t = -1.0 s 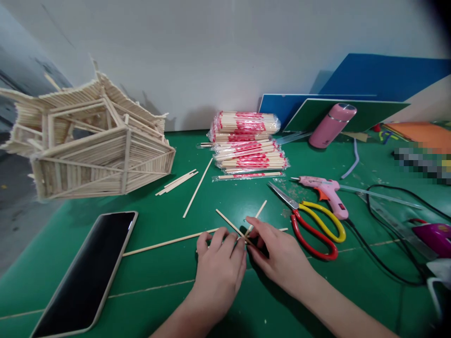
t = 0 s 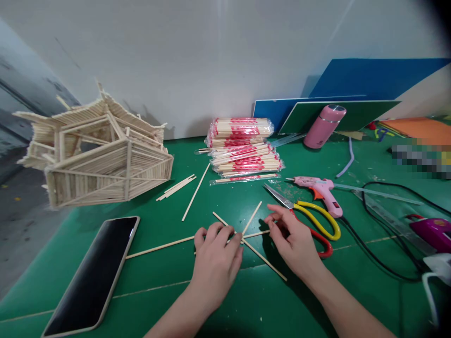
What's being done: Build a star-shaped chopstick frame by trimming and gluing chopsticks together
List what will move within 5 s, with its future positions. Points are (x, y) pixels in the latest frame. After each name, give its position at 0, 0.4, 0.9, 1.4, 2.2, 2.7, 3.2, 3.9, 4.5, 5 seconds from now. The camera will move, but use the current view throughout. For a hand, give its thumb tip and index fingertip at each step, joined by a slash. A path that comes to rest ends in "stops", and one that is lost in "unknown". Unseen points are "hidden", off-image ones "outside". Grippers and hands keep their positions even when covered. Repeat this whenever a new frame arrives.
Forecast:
star-shaped chopstick frame: (242, 238) (242, 239) (240, 237) (240, 236) (240, 238) (240, 239) (240, 238) (239, 239) (241, 248) (242, 242)
left hand: (239, 245)/(244, 239) (241, 242)/(245, 243) (237, 245)/(241, 248) (238, 247)/(243, 246) (233, 243)/(235, 243) (237, 249)/(240, 249) (237, 248)/(238, 253) (225, 237)/(229, 242) (206, 205)/(207, 192) (239, 233)/(234, 236)
right hand: (272, 225)/(267, 209) (257, 242)/(247, 226) (250, 237)/(239, 228) (246, 237)/(236, 231) (253, 241)/(245, 231) (246, 246)/(248, 250) (245, 244)/(248, 251) (247, 246)/(248, 249) (270, 199)/(276, 228) (318, 213)/(313, 235)

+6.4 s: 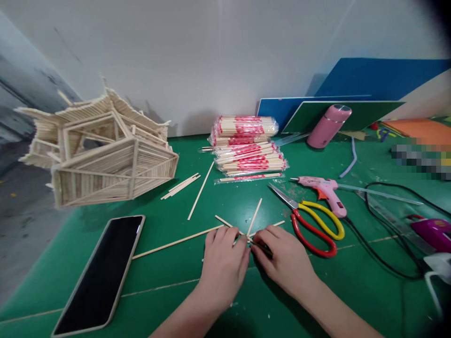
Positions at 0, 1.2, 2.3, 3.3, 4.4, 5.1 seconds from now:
right hand: (258, 245)/(256, 247) (256, 241)/(256, 247) (256, 241)/(256, 248) (272, 241)/(265, 242) (255, 242)/(254, 247) (275, 240)/(268, 238)

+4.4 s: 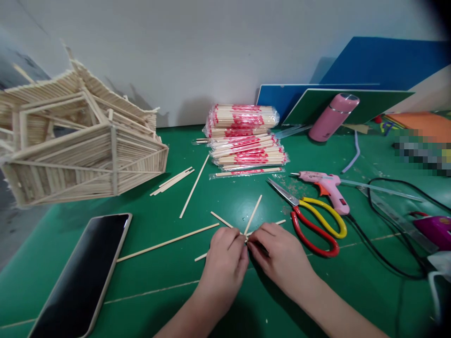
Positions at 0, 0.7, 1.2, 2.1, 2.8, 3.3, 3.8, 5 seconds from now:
long wooden chopstick: (169, 241) (169, 241) (169, 241) (169, 241) (169, 241) (169, 241) (170, 240) (207, 269)
left hand: (243, 246)/(250, 241) (243, 248)/(248, 245) (241, 251)/(246, 249) (240, 251)/(247, 249) (243, 238)/(245, 242) (135, 235)/(135, 243) (189, 235)/(193, 240) (232, 262)/(239, 253)
right hand: (252, 243)/(252, 248) (275, 241)/(267, 239) (260, 246)/(253, 245) (253, 243)/(251, 247) (272, 234)/(267, 239) (286, 229)/(282, 216) (294, 228)/(291, 214) (268, 251)/(262, 252)

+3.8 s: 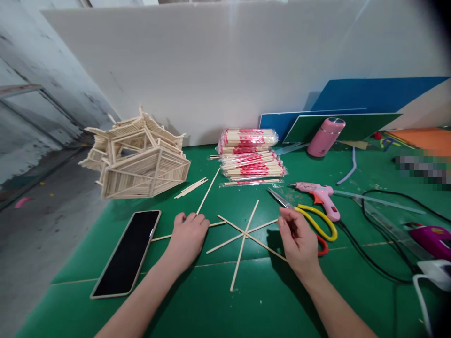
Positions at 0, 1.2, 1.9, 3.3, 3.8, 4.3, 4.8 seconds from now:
long wooden chopstick: (189, 231) (215, 255) (214, 265) (210, 265) stops
left hand: (203, 227)/(206, 232) (235, 251)/(241, 246) (243, 256)/(240, 259) (234, 254)/(233, 263) (237, 255)/(235, 262) (254, 244)/(257, 250) (252, 237)/(253, 244)
right hand: (282, 223)/(280, 213) (263, 243)/(259, 245) (260, 243)/(259, 248) (249, 239)/(246, 241) (290, 208)/(288, 203) (259, 237)/(257, 233) (258, 238)/(252, 232)

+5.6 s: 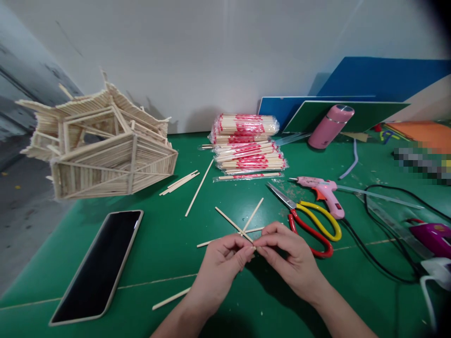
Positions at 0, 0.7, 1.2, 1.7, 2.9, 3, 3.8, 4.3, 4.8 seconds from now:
left hand: (255, 247)/(254, 259) (257, 254)/(254, 265) (251, 246)/(249, 255) (250, 245)/(247, 256) (251, 246)/(251, 250) (250, 245)/(250, 252) (249, 247)/(246, 252) (197, 223)/(199, 243) (258, 260)/(261, 275)
right hand: (261, 250)/(253, 249) (262, 244)/(261, 247) (303, 227)/(307, 249) (254, 249)/(244, 248) (255, 246)/(248, 245) (256, 248)/(248, 245) (250, 241)/(245, 247) (271, 223)/(268, 231) (261, 264)/(250, 258)

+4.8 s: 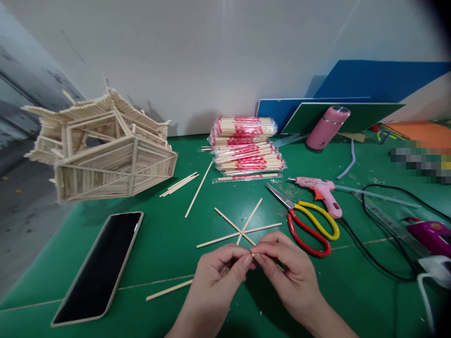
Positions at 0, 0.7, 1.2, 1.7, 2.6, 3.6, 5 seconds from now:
long wooden chopstick: (199, 279) (199, 279) (199, 279) (199, 271) (199, 271) (201, 267) (198, 266)
pink hot glue gun: (319, 189) (319, 189) (319, 188) (310, 203) (285, 244) (282, 243) (283, 247)
left hand: (257, 258)/(260, 273) (254, 255)/(254, 271) (255, 280)/(262, 283) (245, 276)/(253, 277) (247, 279)/(252, 273) (248, 278)/(252, 273) (237, 249)/(235, 259)
right hand: (260, 262)/(249, 256) (259, 261)/(248, 254) (322, 200)/(330, 190) unknown

